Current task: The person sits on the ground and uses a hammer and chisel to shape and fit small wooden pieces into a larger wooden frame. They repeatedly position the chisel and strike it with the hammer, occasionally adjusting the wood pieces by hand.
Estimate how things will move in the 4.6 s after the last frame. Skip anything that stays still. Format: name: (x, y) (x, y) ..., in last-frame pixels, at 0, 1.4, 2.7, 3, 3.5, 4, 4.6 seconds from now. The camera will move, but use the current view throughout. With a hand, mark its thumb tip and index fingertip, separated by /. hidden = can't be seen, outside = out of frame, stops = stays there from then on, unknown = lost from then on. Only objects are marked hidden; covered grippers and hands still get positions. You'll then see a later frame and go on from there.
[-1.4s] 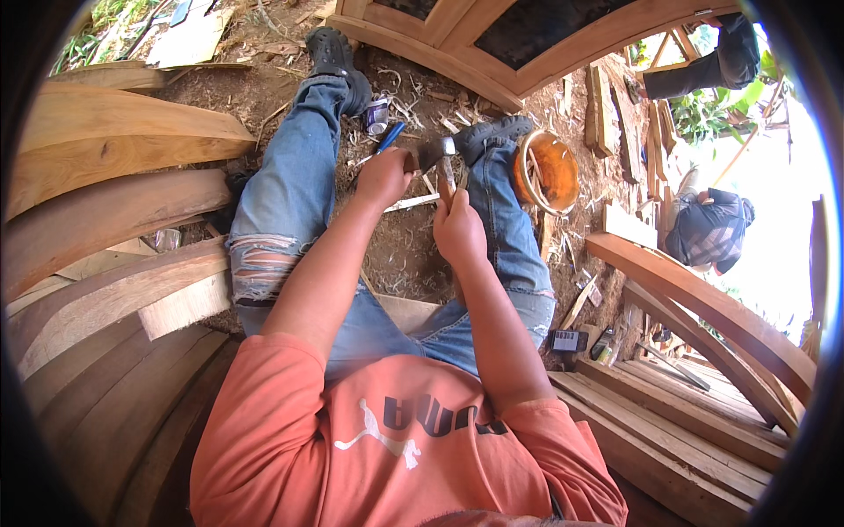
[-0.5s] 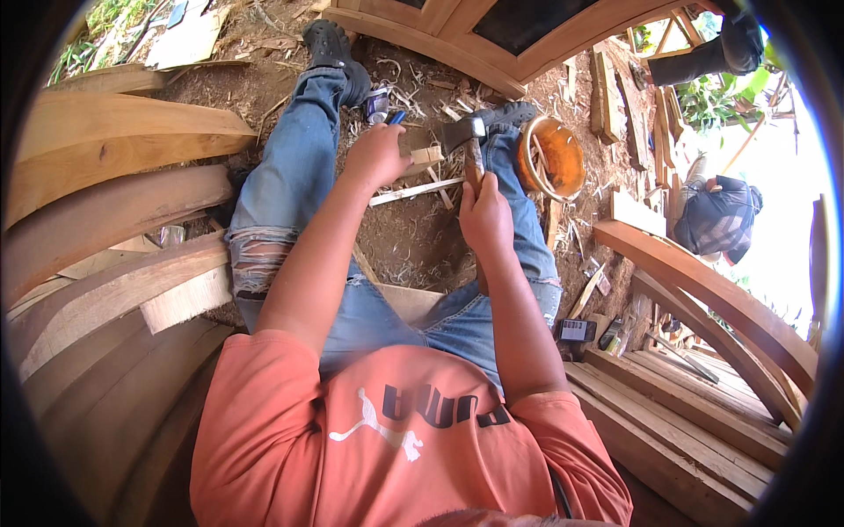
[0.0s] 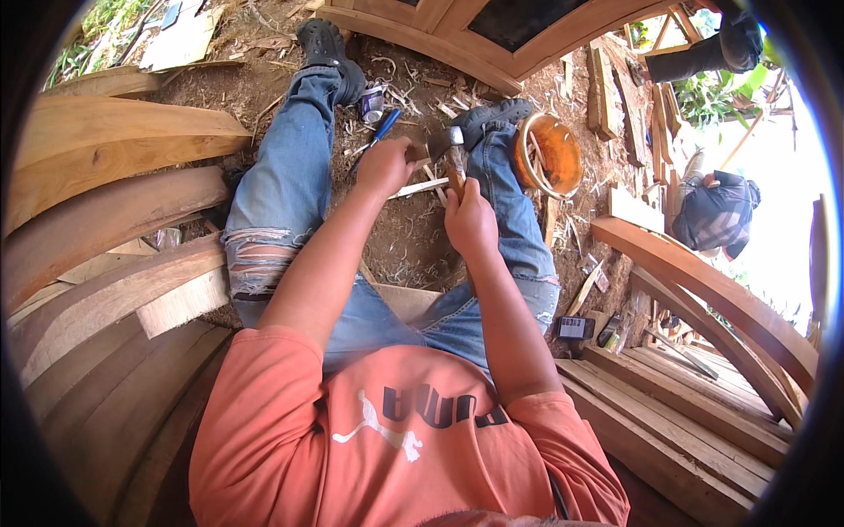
hatchet with wooden handle: (456, 169) (448, 169) (406, 202) (406, 202) (403, 199) (417, 206) (436, 207)
long wooden stick: (550, 221) (550, 221) (550, 221) (545, 245) (540, 244) (641, 228) (478, 206)
left hand: (416, 163)/(407, 152) (411, 164)/(407, 148) (403, 219)/(409, 243) (402, 213)/(409, 239) (397, 210)/(404, 235) (424, 228)/(420, 248) (454, 240)/(441, 250)
right hand: (453, 192)/(465, 194) (443, 191)/(457, 193) (543, 214)/(545, 210) (527, 288)/(535, 292) (521, 293)/(525, 298) (568, 316)/(574, 310) (486, 328)/(492, 331)

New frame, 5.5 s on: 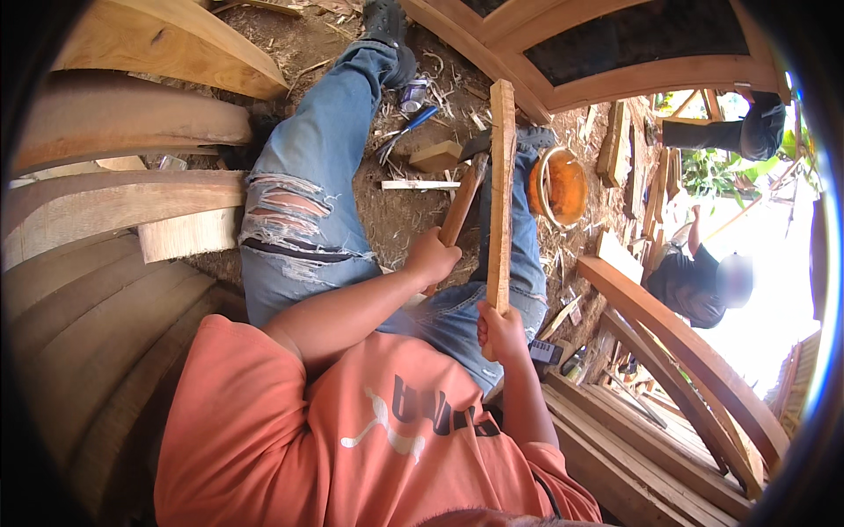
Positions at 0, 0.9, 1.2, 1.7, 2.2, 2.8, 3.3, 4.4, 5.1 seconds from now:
long wooden stick: (501, 204) (546, 163) (659, 219) (647, 190) (651, 219) (665, 297) (652, 294) (661, 248) (596, 342)
right hand: (481, 306)/(480, 313) (501, 273)/(499, 283) (552, 263)/(546, 271) (546, 259)/(539, 267) (550, 263)/(546, 272) (566, 261)/(557, 266) (560, 265)/(554, 275) (568, 302)/(565, 309) (532, 257)/(536, 263)

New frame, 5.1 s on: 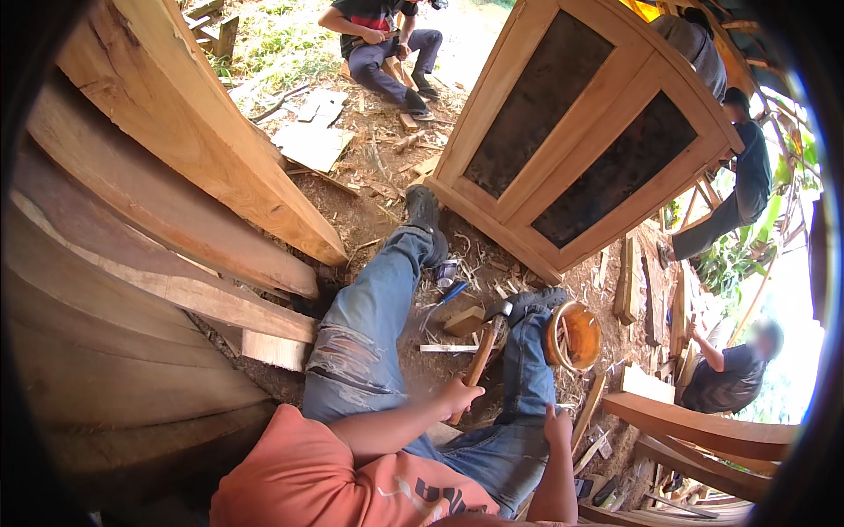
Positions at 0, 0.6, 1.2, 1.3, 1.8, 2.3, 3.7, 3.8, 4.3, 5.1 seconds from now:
hatchet with wooden handle: (481, 356) (492, 355) (497, 364) (493, 364) (490, 362) (483, 361) (492, 351) stops
left hand: (485, 392)/(474, 392) (496, 388)/(486, 391) (502, 389)/(487, 393) (499, 389)/(483, 393) (495, 386)/(480, 399) (485, 373)/(477, 394) stops
right hand: (553, 401)/(558, 408) (472, 129)/(481, 140) (399, 122)/(416, 132) (408, 135)/(426, 144) (485, 295)/(500, 292) (485, 294)/(493, 301) (449, 174)/(457, 183) (431, 119)/(436, 138) (413, 91)/(418, 114) (486, 333)/(519, 305)

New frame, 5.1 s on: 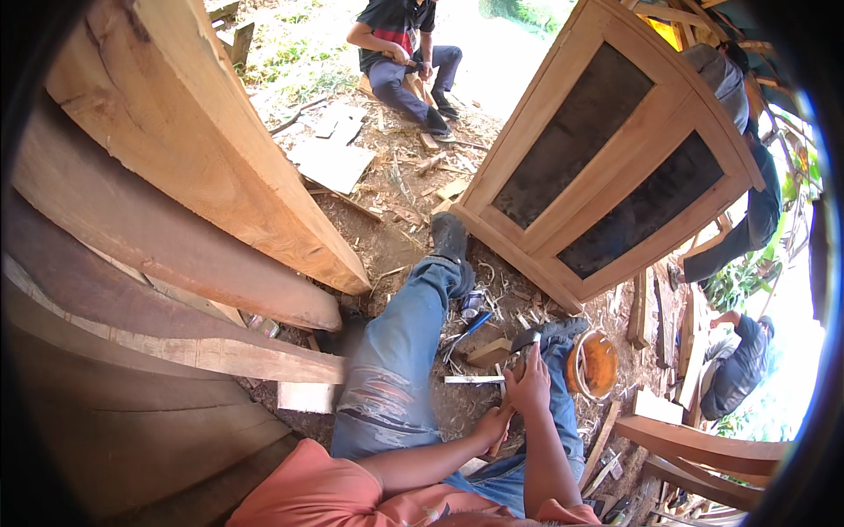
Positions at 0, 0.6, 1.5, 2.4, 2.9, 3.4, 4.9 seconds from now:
hatchet with wooden handle: (514, 389) (511, 390) (514, 402) (537, 374) (534, 364) (509, 387) (519, 383)
claw hammer with dark handle: hidden (431, 60) (431, 60) (398, 238) (440, 238) (613, 370) (559, 377)
left hand: (515, 400)/(507, 421) (513, 401)/(506, 422) (522, 409)/(514, 430) (528, 419)/(528, 432) (517, 415)/(514, 427) (506, 402)/(502, 414) (515, 408)/(504, 416)
right hand: (513, 367)/(546, 339) (516, 355)/(538, 336) (441, 163)/(449, 174) (402, 289)/(396, 280) (434, 249)/(438, 228) (581, 349)/(584, 350) (573, 403)/(570, 413)

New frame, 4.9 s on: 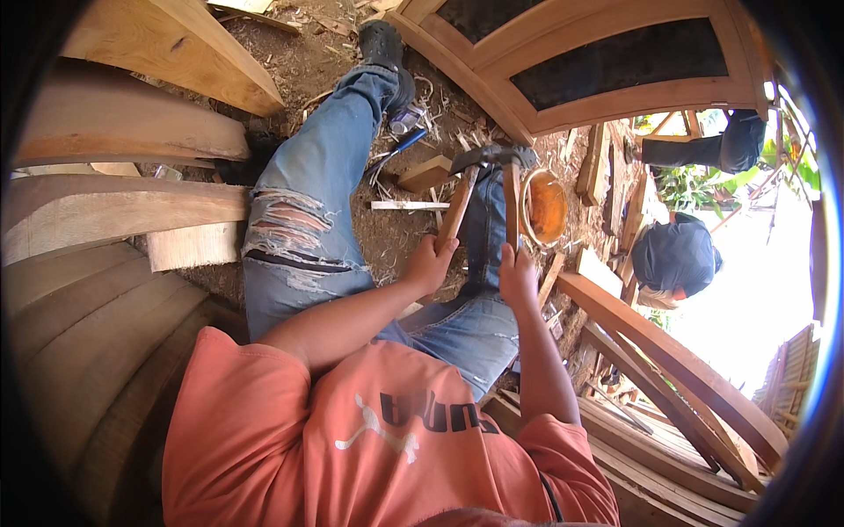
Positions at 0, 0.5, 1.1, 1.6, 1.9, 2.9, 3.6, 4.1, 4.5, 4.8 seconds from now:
hatchet with wooden handle: (456, 211) (454, 209) (450, 210) (456, 213) (450, 213) (424, 222) (447, 236) (440, 231) (437, 252) (476, 230)
small wooden block: (426, 174) (426, 174) (426, 174) (426, 174) (426, 174) (426, 174) (426, 174) (426, 174) (426, 174) (396, 164)
claw hammer with dark handle: (510, 204) (539, 195) (630, 207) (568, 207) (604, 212) (564, 177) outside outside stops
left hand: (453, 240)/(440, 249) (452, 241)/(439, 251) (452, 241)/(440, 253) (452, 244)/(439, 251) (450, 243)/(437, 251) (431, 233)/(425, 249) (456, 241)/(446, 258) (447, 248)/(441, 260) (431, 280)/(418, 280) (369, 169)/(377, 142)
right hand: (520, 243)/(516, 254) (533, 235)/(529, 243) (567, 235)/(550, 242) (537, 239)/(528, 250) (553, 237)/(537, 243) (539, 221)/(523, 239) outside/(392, 1) (455, 207)/(469, 197) (430, 257)/(424, 246) (461, 245)/(459, 234)

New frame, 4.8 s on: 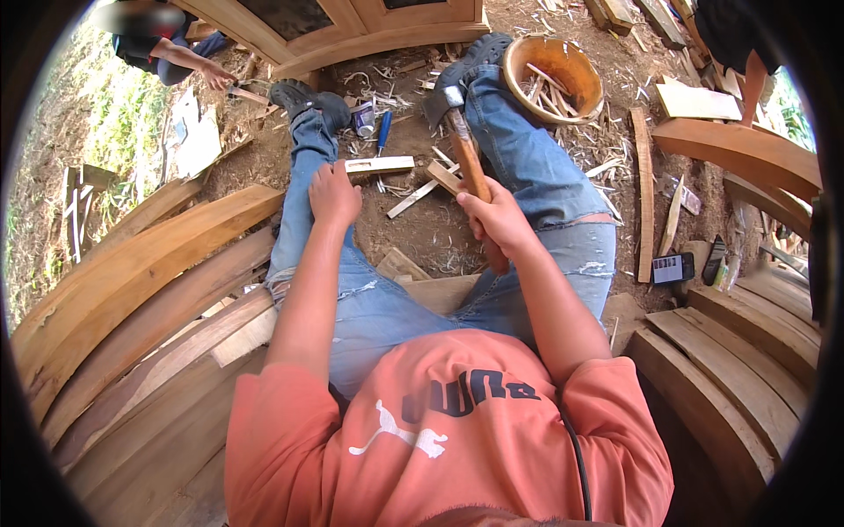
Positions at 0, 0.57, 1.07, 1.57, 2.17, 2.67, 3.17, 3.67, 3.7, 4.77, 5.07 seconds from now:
hatchet with wooden handle: (471, 171) (500, 158) (485, 164) (481, 168) (445, 176) (424, 181) (428, 178) (429, 178) (429, 178) (419, 188) (419, 190)
small wooden block: (377, 166) (390, 158) (403, 180) (429, 195) (409, 169) stops
left hand: (356, 190)/(343, 167) (361, 180)/(350, 169) (376, 188)/(362, 179) (396, 213)/(388, 199) (383, 175)/(371, 165) (391, 172)/(381, 161) (386, 166)/(375, 158) (378, 173)/(366, 164) (379, 173)/(365, 165) (384, 174)/(376, 163) (389, 174)/(383, 168)
right hand: (460, 201)/(460, 187) (479, 174)/(483, 176) (468, 179)/(475, 182) (465, 184)/(471, 184) (443, 206)/(445, 200) (430, 218)/(434, 212) (435, 216)/(437, 208) (437, 215)/(439, 209) (437, 215)/(439, 209) (431, 222)/(436, 215) (432, 223)/(437, 214)

